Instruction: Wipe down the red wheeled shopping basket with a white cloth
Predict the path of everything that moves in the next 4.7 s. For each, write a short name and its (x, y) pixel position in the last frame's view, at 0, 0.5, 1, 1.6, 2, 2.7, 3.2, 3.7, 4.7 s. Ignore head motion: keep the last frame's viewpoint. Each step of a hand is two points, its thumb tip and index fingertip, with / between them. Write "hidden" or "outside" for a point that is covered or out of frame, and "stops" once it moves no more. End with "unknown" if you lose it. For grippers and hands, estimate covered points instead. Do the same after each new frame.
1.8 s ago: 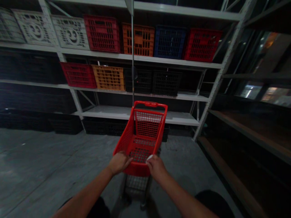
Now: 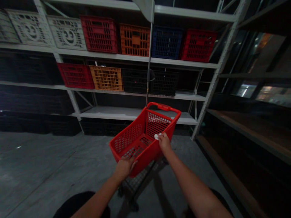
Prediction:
red wheeled shopping basket: (143, 142) (147, 140) (147, 141) (140, 142) (136, 140) (132, 142) (132, 141) (131, 144) (130, 145)
white cloth: (157, 136) (150, 142) (146, 142) (164, 129) (157, 131) (163, 131) (171, 132) stops
left hand: (136, 161)/(133, 162) (133, 158)/(130, 161) (129, 158)/(127, 162) (132, 147)/(127, 151) (135, 142)/(131, 145) (155, 133)/(151, 137) (155, 135)/(150, 139) (151, 138)/(146, 143) (149, 140)/(145, 143)
right hand: (158, 138)/(155, 138) (153, 143)/(150, 143) (146, 146)/(143, 145) (164, 131)/(161, 130) (159, 131)/(158, 133) (168, 135)/(166, 135) (173, 136)/(171, 136) (175, 130)/(170, 128) (177, 132)/(172, 131)

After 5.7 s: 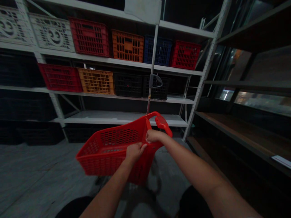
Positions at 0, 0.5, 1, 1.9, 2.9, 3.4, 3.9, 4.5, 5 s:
red wheeled shopping basket: (124, 151) (124, 151) (127, 149) (132, 144) (134, 141) (135, 141) (133, 140) (130, 138) (132, 138)
white cloth: (149, 141) (164, 134) (165, 134) (159, 138) (152, 136) (154, 132) (144, 133) (139, 137) (137, 137)
left hand: (146, 145)/(141, 149) (145, 146)/(140, 150) (142, 146)/(138, 150) (151, 140)/(152, 144) (142, 138)/(140, 146) (138, 140)/(136, 145) (148, 146)/(142, 144) (142, 147)/(136, 144) (139, 147)/(133, 143)
right hand: (150, 140)/(150, 143) (164, 133)/(165, 134) (168, 131)/(167, 134) (165, 144)/(162, 139) (156, 141)/(154, 139) (158, 136)/(156, 134) (148, 131)/(145, 131) (141, 133)/(139, 136) (139, 133)/(138, 136)

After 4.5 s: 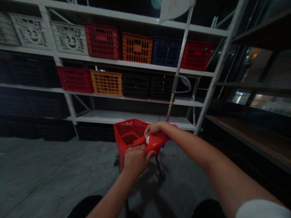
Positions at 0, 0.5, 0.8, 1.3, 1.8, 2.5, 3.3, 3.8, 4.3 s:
red wheeled shopping basket: (139, 140) (141, 140) (142, 140) (142, 141) (143, 141) (141, 142) (145, 143) stops
white cloth: (148, 139) (146, 139) (158, 130) (165, 131) (169, 130) (168, 133) (166, 137) (180, 132) (173, 136)
left hand: (152, 151)/(145, 147) (149, 151)/(142, 146) (144, 151)/(139, 143) (142, 151)/(136, 145) (141, 151)/(136, 145) (138, 152)/(133, 145) (144, 150)/(139, 145) stops
right hand: (150, 135)/(148, 138) (148, 136)/(146, 138) (161, 128)/(159, 131) (167, 133)/(167, 135) (172, 131)/(172, 132) unknown

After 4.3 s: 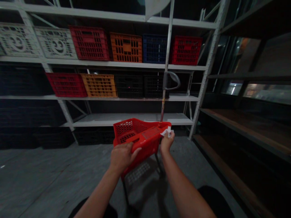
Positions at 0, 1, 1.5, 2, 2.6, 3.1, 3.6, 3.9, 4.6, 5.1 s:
red wheeled shopping basket: (137, 142) (135, 145) (135, 142) (134, 145) (135, 146) (140, 147) (146, 148) (148, 147) (148, 148) (149, 144)
white cloth: (167, 132) (161, 130) (163, 137) (164, 135) (163, 139) (163, 125) (159, 123) (154, 138) (146, 145) (136, 145)
left hand: (139, 149)/(133, 144) (126, 151)/(124, 144) (136, 146)/(139, 139) (162, 141)/(157, 136) (158, 149)/(153, 143) (151, 154)/(147, 147) (142, 155)/(138, 145) (137, 153)/(134, 144) (138, 146)/(133, 151) (131, 144)/(127, 149)
right hand: (167, 133)/(167, 131) (161, 130)/(160, 130) (164, 135)/(162, 134) (164, 132)/(161, 131) (165, 139)/(164, 137) (164, 126)/(164, 126) (159, 126)/(159, 124) (154, 137)/(152, 136) (146, 146)/(143, 147) (137, 150)/(131, 147)

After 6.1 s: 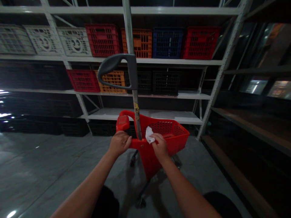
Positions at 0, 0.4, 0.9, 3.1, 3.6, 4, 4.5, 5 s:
red wheeled shopping basket: (157, 142) (157, 143) (158, 146) (157, 149) (161, 148) (158, 149) (157, 149) (157, 146)
white cloth: (150, 135) (152, 142) (157, 142) hidden (140, 146) (160, 149) (161, 150) (169, 147)
left hand: (131, 138)/(129, 142) (128, 140)/(127, 143) (125, 140)/(124, 143) (117, 143)/(119, 147) (123, 140)/(123, 140) (125, 139)/(123, 143) (125, 139)/(122, 143) (127, 134)/(124, 138)
right hand: (154, 142)/(149, 139) (157, 146)/(150, 141) (161, 143)/(156, 139) unknown

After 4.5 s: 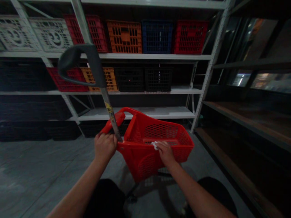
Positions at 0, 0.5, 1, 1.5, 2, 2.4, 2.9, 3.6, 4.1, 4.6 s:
red wheeled shopping basket: (151, 144) (151, 141) (152, 138) (151, 135) (152, 135) (153, 134) (151, 134) stops
white cloth: (155, 145) (163, 141) (162, 138) (187, 138) (138, 129) (165, 136) (181, 135) (148, 150) (152, 171) (158, 187)
left hand: (117, 137)/(114, 141) (120, 132)/(116, 136) (122, 127)/(118, 131) (122, 125)/(119, 129) (124, 125)/(122, 129) (125, 124)/(122, 128) (124, 123)/(122, 126) (140, 142)/(140, 141) (156, 164)/(153, 172) (161, 191)/(158, 195)
right hand: (155, 146)/(150, 144) (166, 143)/(161, 140) (164, 138)/(160, 137) (189, 139)/(185, 137) (138, 131)/(134, 129) (167, 136)/(164, 134) (183, 136)/(180, 134) (153, 148)/(153, 146) (155, 123)/(157, 124) (150, 118)/(151, 120)

